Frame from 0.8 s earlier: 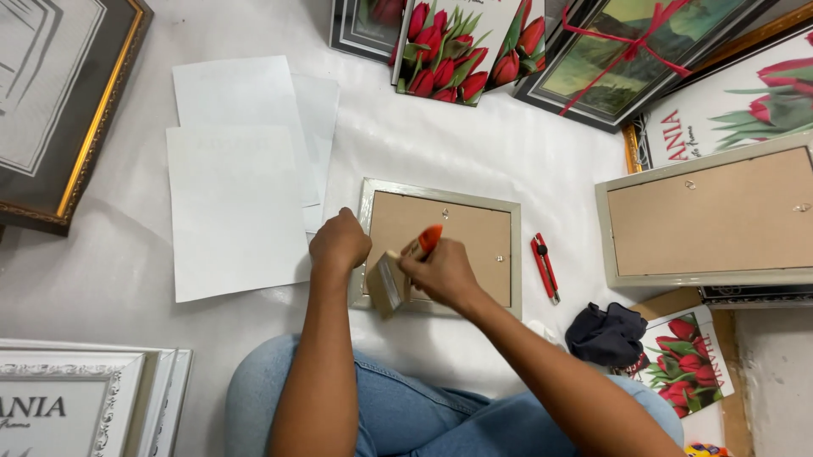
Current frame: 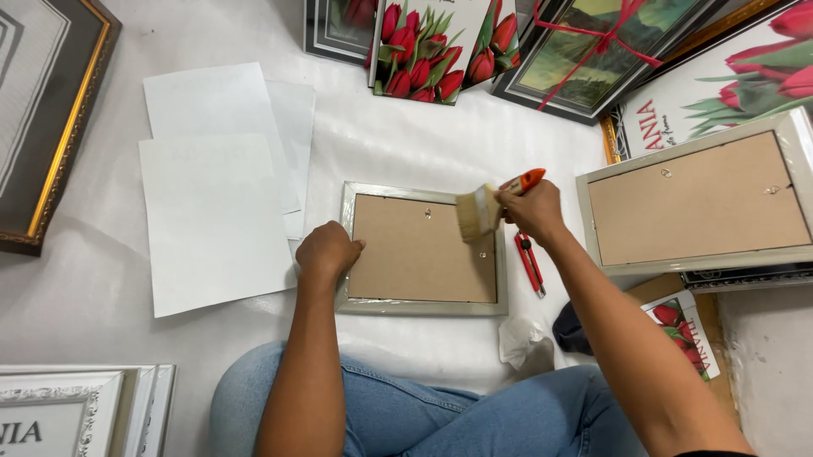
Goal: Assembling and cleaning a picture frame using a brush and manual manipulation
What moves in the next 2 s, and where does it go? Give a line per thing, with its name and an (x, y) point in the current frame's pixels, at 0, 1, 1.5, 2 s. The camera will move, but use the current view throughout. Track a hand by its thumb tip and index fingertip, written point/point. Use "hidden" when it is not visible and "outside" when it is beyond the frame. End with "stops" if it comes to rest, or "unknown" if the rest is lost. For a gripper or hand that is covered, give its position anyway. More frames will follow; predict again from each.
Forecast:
paintbrush with orange-tipped handle: (495, 203) (563, 273) stops
small silver picture frame with brown backing: (423, 249) (425, 251) (424, 248) (448, 241)
left hand: (358, 245)/(340, 248) (361, 250)/(326, 239) (361, 251)/(332, 244) (392, 243)/(345, 231)
right hand: (499, 195)/(504, 193) (540, 264)/(540, 245) (497, 263)/(509, 267) (515, 246)/(525, 261)

